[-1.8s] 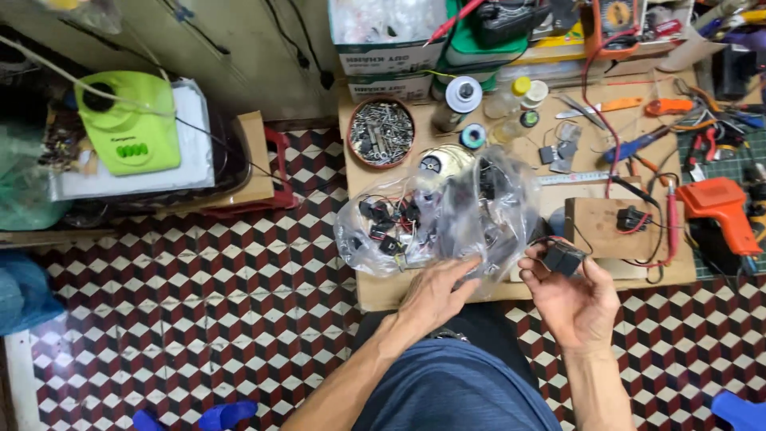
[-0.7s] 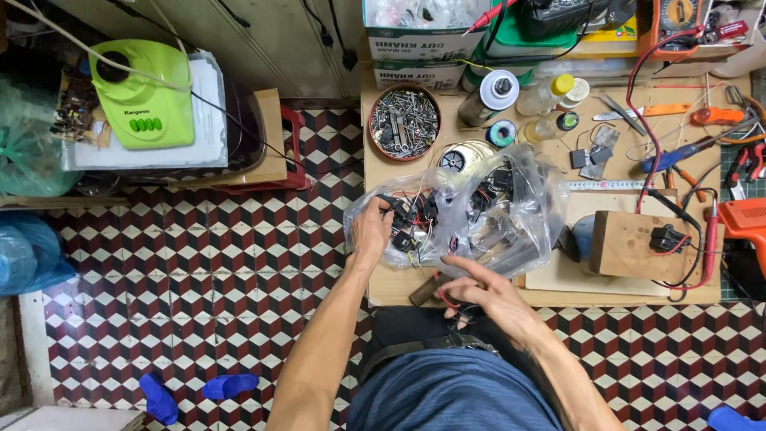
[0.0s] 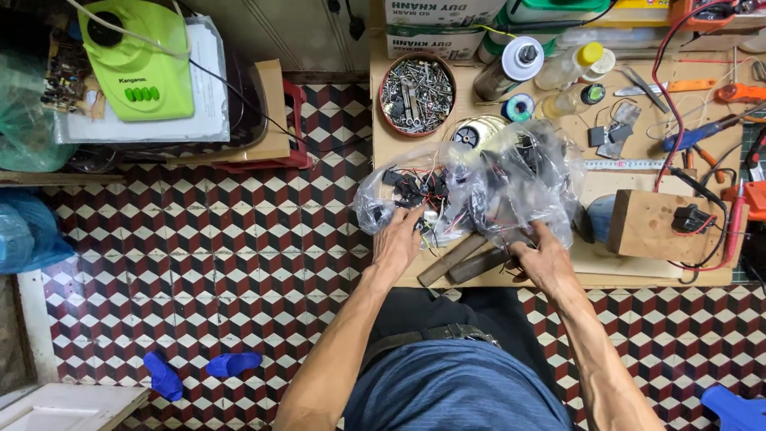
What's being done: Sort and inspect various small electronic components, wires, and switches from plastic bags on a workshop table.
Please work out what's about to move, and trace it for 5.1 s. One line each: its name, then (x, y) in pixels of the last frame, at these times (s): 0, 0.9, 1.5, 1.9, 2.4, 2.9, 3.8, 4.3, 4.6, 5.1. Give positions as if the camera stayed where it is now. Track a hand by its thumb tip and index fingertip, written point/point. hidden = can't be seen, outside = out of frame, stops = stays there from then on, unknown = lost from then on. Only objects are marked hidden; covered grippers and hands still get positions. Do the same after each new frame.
clear plastic bag of small wired switches: (413, 198) (414, 202) (422, 201) (414, 204) (417, 196) (404, 193) (404, 193) (415, 179) (422, 189) outside
clear plastic bag of black capacitors: (523, 186) (538, 183) (536, 183) (527, 185) (552, 180) (572, 173) (578, 163) (579, 128) stops
black box capacitor with wires: (519, 262) (539, 257) (534, 256) (529, 256) (531, 258) (549, 224) (578, 169) hidden hidden hidden
left hand: (417, 234)/(422, 209) (457, 241)/(466, 208) (487, 248)/(505, 207) (479, 246)/(474, 204) (445, 226)/(438, 194) (488, 195)/(487, 198) (492, 184)/(491, 187) (407, 195)/(355, 175) (396, 191)/(388, 196) outside
right hand: (515, 244)/(529, 224) (544, 232)/(561, 210) (537, 233)/(553, 207) (530, 233)/(547, 206) (529, 237)/(535, 209) (515, 256)/(503, 231) (569, 170)/(582, 173) (484, 192)/(491, 181) (464, 167)/(467, 163) outside

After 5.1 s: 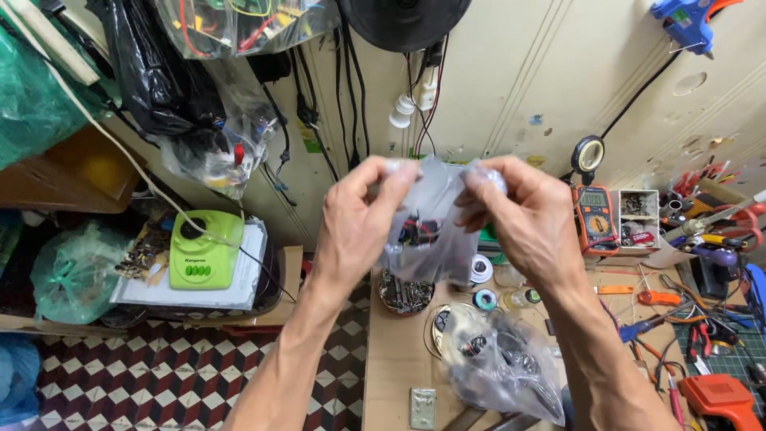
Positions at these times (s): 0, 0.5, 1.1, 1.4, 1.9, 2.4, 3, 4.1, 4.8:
clear plastic bag of small wired switches: (429, 225) (422, 187) (458, 204) (425, 193) stops
clear plastic bag of black capacitors: (505, 369) (505, 369) (505, 369) (493, 348) (497, 354) (521, 352) stops
black box capacitor with red and black leads: (642, 423) (642, 423) (642, 423) (642, 423) (642, 423) (626, 402) (641, 400) (643, 397) (629, 382)
wooden block with test probes: (620, 427) (620, 427) (620, 427) (620, 427) (620, 427) (634, 417) outside stops
left hand: (408, 172)/(412, 171) (423, 196)/(416, 178) (454, 255)/(449, 232) (476, 369)/(465, 356) (524, 393)/(521, 380) (631, 428)/(632, 380) (667, 415)/(643, 385) (681, 409)/(656, 384) (658, 398)/(633, 380)
right hand: (474, 176)/(463, 181) (457, 165)/(461, 146) (481, 248)/(500, 208) (617, 351)/(621, 329) (721, 430)/(712, 412) (651, 419)/(645, 392) (693, 407)/(676, 396) (691, 406)/(680, 391) (698, 417)/(688, 405)

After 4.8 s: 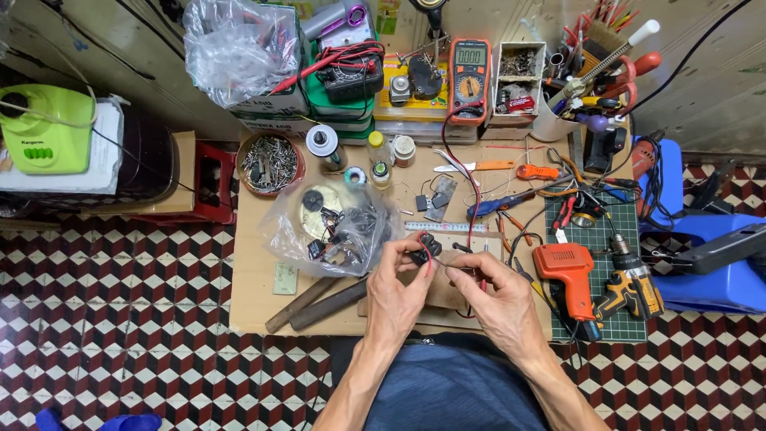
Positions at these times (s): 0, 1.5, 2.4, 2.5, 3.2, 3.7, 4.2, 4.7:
black box capacitor with red and black leads: (424, 250) (422, 279) (428, 282) (430, 282) (430, 285) (425, 282) (424, 271) (419, 281)
left hand: (433, 262)/(416, 247) (415, 282)/(415, 251) (426, 285)/(423, 266) (425, 282)/(426, 267) (411, 275)/(428, 268) (406, 273)/(424, 264) (437, 282)/(418, 254) (430, 289)/(419, 268)
right hand: (454, 277)/(454, 268) (437, 253)/(432, 251) (473, 222)/(467, 220) (472, 220)/(467, 219) (478, 220)/(468, 223) (475, 231)/(457, 230) (468, 277)/(470, 261) (443, 278)/(436, 259)

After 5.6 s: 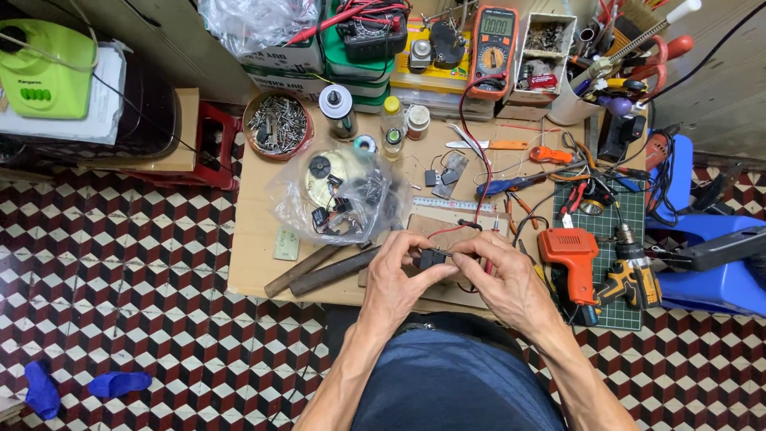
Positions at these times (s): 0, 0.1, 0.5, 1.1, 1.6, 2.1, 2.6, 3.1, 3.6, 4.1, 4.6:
black box capacitor with red and black leads: (431, 259) (431, 258) (439, 254) (436, 255) (437, 253) (448, 259) (449, 252) (448, 252) (447, 251) (437, 249) (401, 200)
left hand: (452, 270)/(428, 247) (450, 267)/(427, 246) (439, 263)/(436, 251) (432, 258)/(432, 248) (431, 254)/(434, 247) (442, 258)/(447, 252) (444, 254)/(444, 247) (443, 254)/(443, 247) (443, 255)/(443, 248) (431, 248)/(432, 245) (390, 187)/(397, 185)
right hand: (460, 261)/(455, 253) (460, 261)/(455, 253) (459, 256)/(453, 253) (458, 256)/(453, 253) (451, 254)/(451, 252) (466, 254)/(463, 256) (465, 253)/(462, 250) (463, 254)/(463, 252) (462, 255)/(465, 250) (456, 245)/(457, 235) (569, 260)/(558, 254)

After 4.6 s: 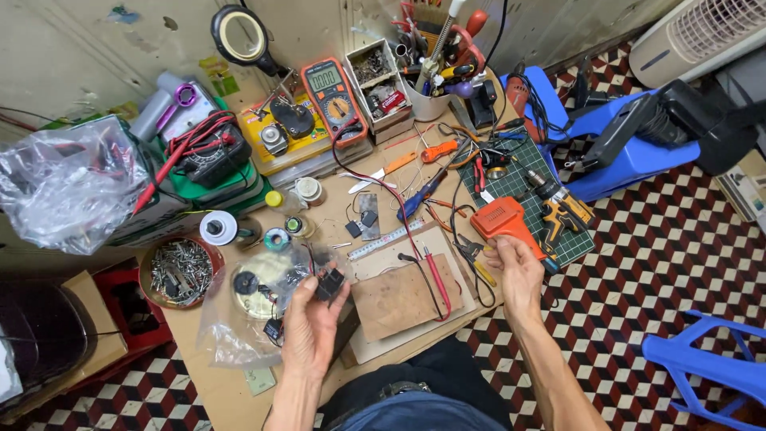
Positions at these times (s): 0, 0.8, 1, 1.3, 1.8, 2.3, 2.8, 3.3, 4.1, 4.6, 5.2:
black box capacitor with red and black leads: (329, 285) (378, 255) (384, 247) (387, 250) (387, 278) (370, 298) (371, 302) (366, 306) (365, 307) (369, 305) (372, 303)
yellow-handled wire stripper pliers: (475, 257) (479, 250) (474, 253) (500, 252) (456, 267) (419, 311) (415, 310) (416, 318) (420, 321) (427, 317) (429, 316)
left hand: (311, 282)/(319, 272) (369, 250)/(374, 247) (376, 243)/(380, 240) (383, 249)/(382, 249) (386, 280)/(387, 276) (386, 292)/(384, 285) (385, 295)/(386, 290) (378, 301)/(381, 294) (383, 306)/(380, 295) (389, 298)/(385, 291) (392, 295)/(390, 290)
right hand: (503, 240)/(493, 238) (482, 263)/(492, 243) (481, 264)/(490, 252) (498, 259)/(500, 255) (450, 299)/(427, 266) (415, 329)/(411, 299) (418, 331)/(416, 287) (426, 338)/(420, 287) (423, 340)/(422, 293) (423, 336)/(421, 299) (423, 332)/(426, 300)

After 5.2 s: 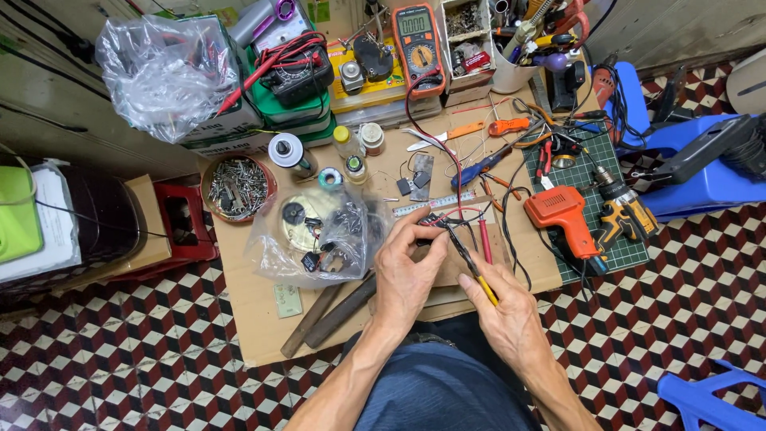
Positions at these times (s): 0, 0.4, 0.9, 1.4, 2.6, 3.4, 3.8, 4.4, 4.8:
black box capacitor with red and black leads: (421, 242) (422, 242) (425, 243) (446, 248) (436, 243) (432, 242) stops
right hand: (465, 282)/(472, 254) (466, 282)/(473, 252) (468, 280)/(475, 252) (494, 280)/(485, 238) (484, 281)/(489, 246) (476, 281)/(482, 256) (475, 283)/(484, 258) (472, 281)/(473, 262) (472, 280)/(474, 259)

